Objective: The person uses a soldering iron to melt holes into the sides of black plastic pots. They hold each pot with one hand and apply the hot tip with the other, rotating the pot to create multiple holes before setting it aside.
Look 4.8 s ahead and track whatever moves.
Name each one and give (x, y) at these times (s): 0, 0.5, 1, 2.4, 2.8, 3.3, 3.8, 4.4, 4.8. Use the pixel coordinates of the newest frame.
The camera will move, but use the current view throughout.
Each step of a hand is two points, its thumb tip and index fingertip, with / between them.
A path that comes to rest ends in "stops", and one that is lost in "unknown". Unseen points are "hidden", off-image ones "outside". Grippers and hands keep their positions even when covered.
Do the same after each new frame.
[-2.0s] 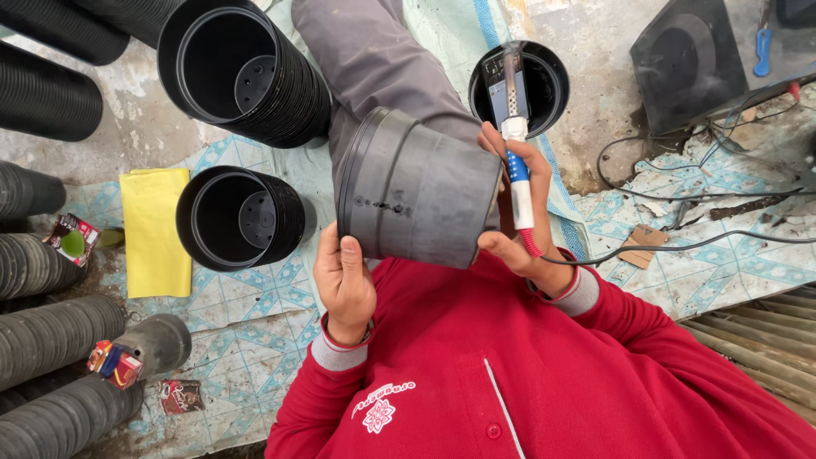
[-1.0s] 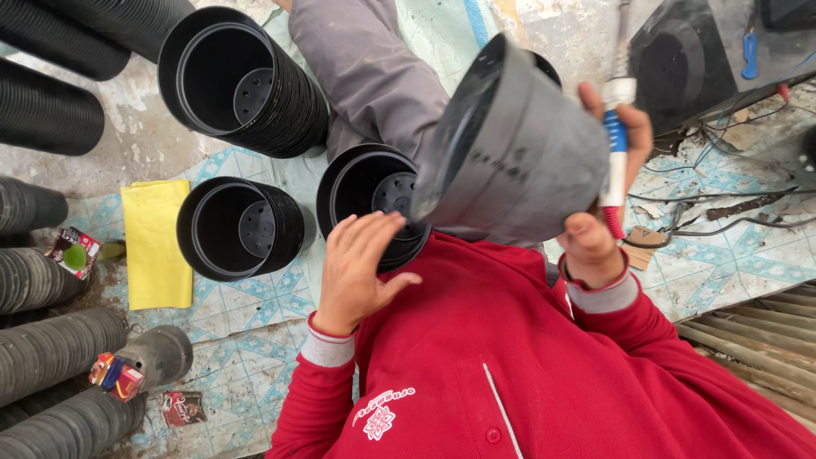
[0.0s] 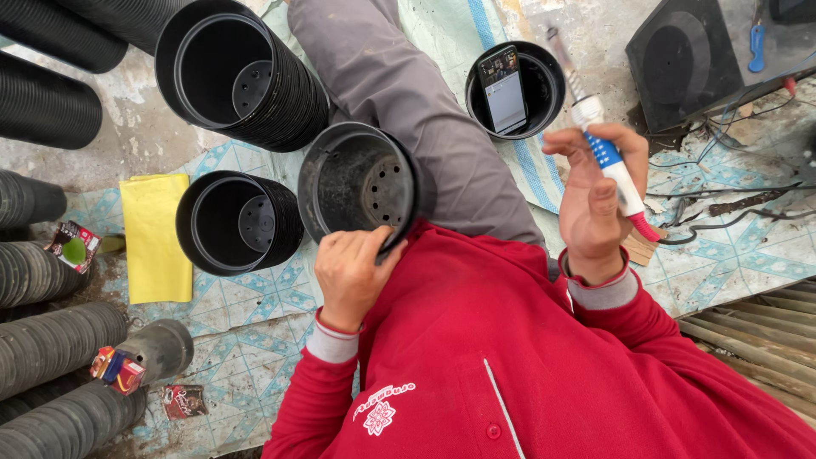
white and blue soldering iron: (594, 130) (570, 145) (597, 167) (519, 223) (503, 224) (496, 222) (489, 225) (475, 222) (479, 225)
dusty gray plastic pot: (357, 191) (397, 181) (377, 170) (372, 156) stops
black plastic pot: (411, 198) (448, 212) (401, 217) (397, 204) stops
left hand: (404, 241)/(387, 228) (411, 245)/(365, 206) (363, 231)/(345, 185) (381, 212)/(366, 158) (389, 215)/(377, 162) (387, 214)/(375, 164) (385, 218)/(374, 167) stops
right hand: (608, 190)/(598, 133) (586, 204)/(587, 139) (622, 180)/(610, 162) (518, 223)/(518, 212) (503, 221)/(499, 213) (496, 220)/(492, 212) (481, 222)/(482, 215) (462, 218)/(467, 211) (475, 224)/(478, 217)

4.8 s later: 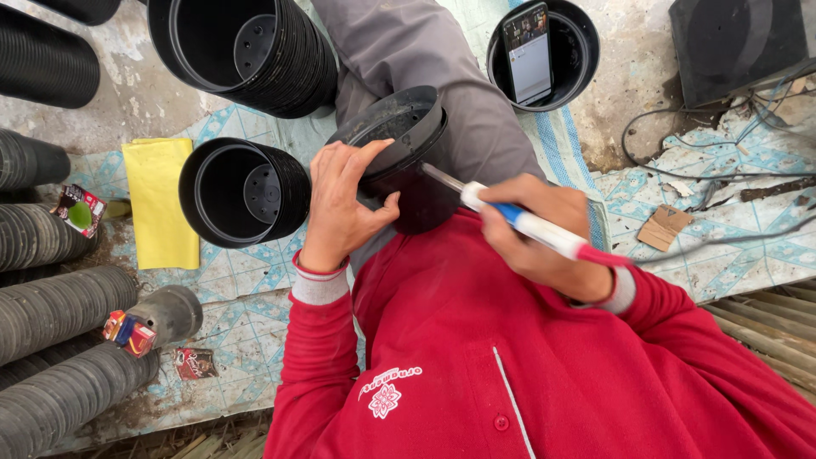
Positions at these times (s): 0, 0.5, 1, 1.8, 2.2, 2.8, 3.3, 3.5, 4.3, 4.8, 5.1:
white and blue soldering iron: (495, 207) (512, 96) (521, 121) (492, 203) (491, 200) (479, 203) (471, 198) (500, 210) (496, 127) (493, 198) (485, 197)
dusty gray plastic pot: (389, 125) (424, 133) (422, 167) (373, 111) (371, 113) (373, 115) (374, 116) (365, 114) (417, 164) (359, 111) (358, 111)
black plastic pot: (413, 182) (446, 232) (434, 235) (401, 168) (400, 168) (400, 172) (401, 171) (396, 171) (430, 233) (395, 164) (391, 167)
left hand: (392, 195)/(383, 143) (362, 221)/(340, 147) (421, 244)/(413, 178) (398, 172)/(373, 120) (400, 173)/(376, 120) (402, 179)/(384, 129) (402, 180)/(385, 131) (387, 183)/(362, 138) (417, 241)/(408, 176) (395, 170)/(367, 117) (397, 170)/(368, 115)
right hand: (491, 205)/(494, 198) (548, 86)/(525, 79) (533, 136)/(530, 108) (491, 204)/(492, 192) (488, 199)/(490, 187) (466, 199)/(474, 190) (457, 194)/(464, 185) (499, 207)/(503, 195) (516, 129)/(504, 113) (495, 202)/(493, 189) (487, 197)/(484, 185)

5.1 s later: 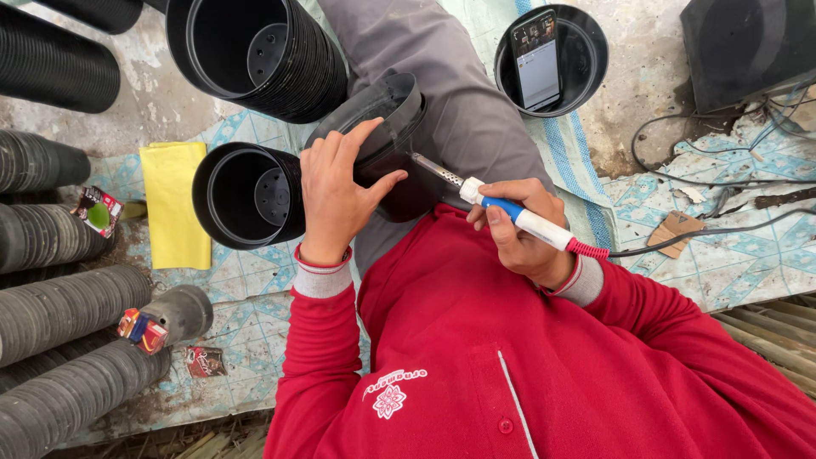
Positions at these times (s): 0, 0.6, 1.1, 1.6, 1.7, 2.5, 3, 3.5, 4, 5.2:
white and blue soldering iron: (491, 201) (485, 203) (480, 204) (475, 205) (495, 205) (682, 134) (670, 135) (583, 91) (581, 89) (575, 177)
dusty gray plastic pot: (366, 116) (370, 121) (372, 124) (373, 125) (371, 126) (117, 8) (74, 77) (261, 176) (261, 174) (376, 121)
black plastic pot: (398, 171) (401, 173) (402, 177) (404, 176) (404, 176) (206, 17) (230, 38) stops
black plastic pot: (246, 195) (246, 195) (246, 195) (246, 195) (246, 195) (246, 195) (246, 195) (246, 195) (246, 195) (413, 173)
left hand: (404, 174)/(375, 120) (407, 181)/(384, 131) (407, 186)/(388, 140) (411, 185)/(391, 139) (403, 186)/(377, 146) (207, 52)/(186, 50) (189, 134)/(177, 125) (312, 202)/(294, 202) (308, 198)/(294, 203) (422, 178)/(401, 121)
right hand: (493, 202)/(490, 190) (479, 199)/(481, 189) (471, 202)/(476, 192) (465, 206)/(468, 192) (497, 206)/(499, 193) (710, 142)/(696, 127) (693, 140)/(677, 136) (617, 95)/(600, 91) (616, 88)/(596, 84) (590, 186)/(589, 161)

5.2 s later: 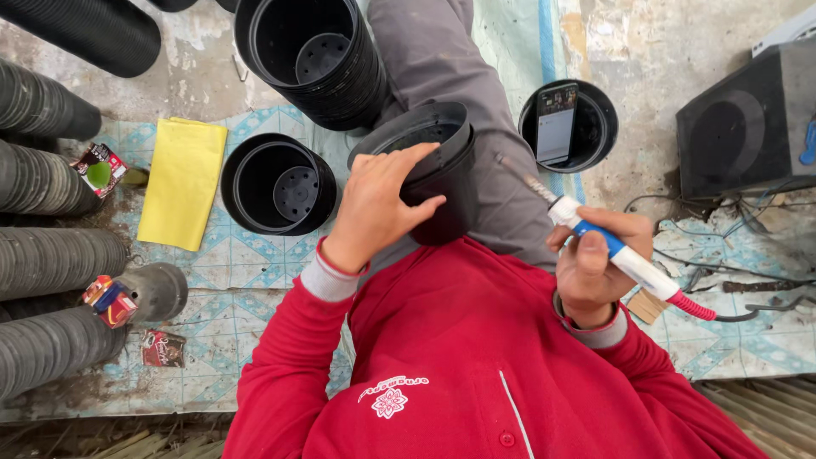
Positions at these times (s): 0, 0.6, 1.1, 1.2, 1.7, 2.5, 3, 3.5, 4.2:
white and blue soldering iron: (583, 226) (515, 226) (512, 224) (512, 224) (497, 235) (494, 239) (537, 149) (522, 186) (516, 238)
dusty gray plastic pot: (411, 140) (410, 139) (413, 141) (413, 142) (411, 145) (413, 145) (459, 176) (430, 183) (410, 138)
black plastic pot: (436, 194) (433, 191) (433, 193) (433, 192) (433, 200) (434, 200) (456, 259) (445, 236) (434, 192)
left hand: (440, 201)/(434, 145) (430, 193)/(427, 136) (432, 193)/(429, 137) (432, 194)/(430, 138) (423, 203)/(423, 150) (425, 206)/(424, 155) (383, 236)/(388, 156) (430, 242)/(416, 187) (436, 195)/(427, 135)
right hand: (597, 235)/(597, 214) (511, 226)/(511, 216) (508, 224)/(511, 211) (506, 223)/(509, 213) (486, 229)/(495, 219) (487, 242)/(496, 232) (562, 142)/(537, 136) (522, 196)/(527, 174) (518, 240)/(515, 225)

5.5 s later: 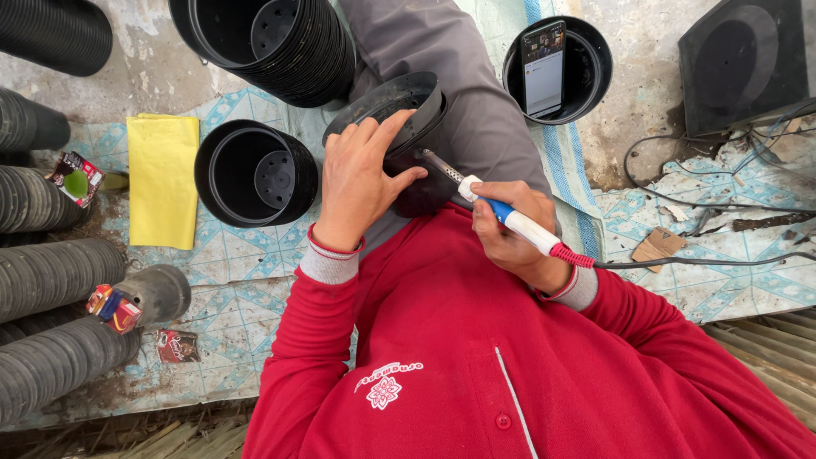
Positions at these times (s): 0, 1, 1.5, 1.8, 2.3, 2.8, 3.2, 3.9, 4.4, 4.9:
white and blue soldering iron: (490, 203) (583, 166) (529, 92) (530, 127) (508, 208) (503, 206) (500, 207) (489, 202) (494, 205) (621, 194)
dusty gray plastic pot: (385, 111) (392, 126) (437, 158) (416, 148) (389, 110) (387, 109) (388, 112) (387, 114) (390, 117) (82, 2)
black plastic pot: (413, 166) (421, 184) (439, 231) (431, 209) (414, 166) (414, 167) (414, 169) (412, 170) (413, 172) outside
left hand: (423, 174)/(409, 108) (385, 205)/(359, 138) (408, 256)/(376, 149) (419, 215)/(398, 164) (410, 177)/(395, 119) (410, 177)/(393, 118) (411, 179)/(398, 124) (406, 179)/(397, 125) (405, 184)/(390, 134) (195, 31)/(148, 20)
right hand: (479, 197)/(481, 188) (597, 173)/(590, 141) (554, 95)/(533, 82) (542, 140)/(534, 114) (510, 209)/(506, 196) (502, 204)/(498, 191) (491, 204)/(490, 193) (478, 196)/(478, 188) (493, 210)/(493, 200) (661, 200)/(632, 188)

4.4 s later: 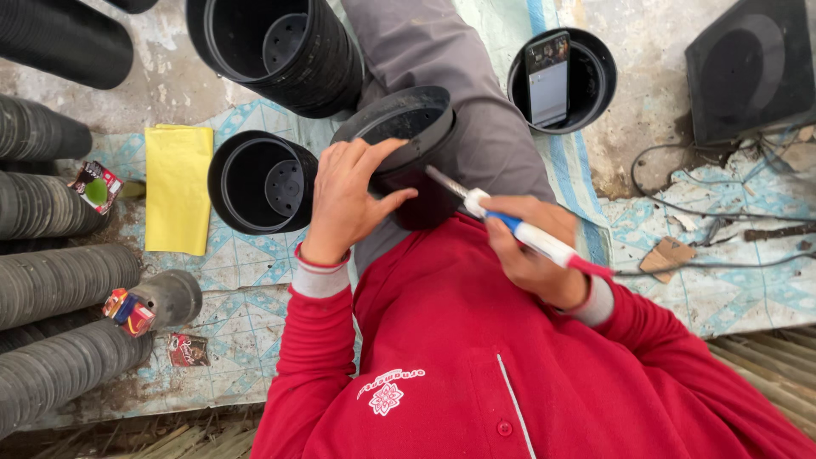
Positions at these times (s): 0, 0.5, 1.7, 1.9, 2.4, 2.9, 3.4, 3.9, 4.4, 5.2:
white and blue soldering iron: (497, 214) (624, 204) (599, 192) (593, 190) (593, 193) (583, 203) (577, 191) (582, 189) (541, 174) (548, 163)
dusty gray plastic pot: (395, 128) (106, 24) (235, 178) (238, 173) (258, 173) (257, 172) (254, 169) (235, 174) (371, 181) (368, 137)
black plastic pot: (418, 181) (208, 3) (255, 9) stops
black plastic pot: (260, 182) (260, 182) (260, 182) (260, 182) (260, 182) (260, 182) (280, 213) (257, 208) (404, 273) (358, 267)
left hand: (410, 193)/(395, 144) (210, 49)/(166, 40) (283, 212)/(281, 196) (293, 202)/(279, 197) (308, 194)/(298, 201) (310, 195)/(297, 200) (298, 197)/(289, 195) (291, 196)/(280, 198) (379, 231)/(377, 220) (400, 185)/(375, 146)
right hand: (496, 219)/(496, 208) (663, 209)/(635, 198) (629, 190)/(606, 180) (621, 187)/(599, 179) (622, 189)/(597, 183) (613, 199)/(588, 194) (608, 184)/(581, 183) (614, 180)/(586, 182) (562, 201)/(561, 156) (570, 173)/(553, 149)

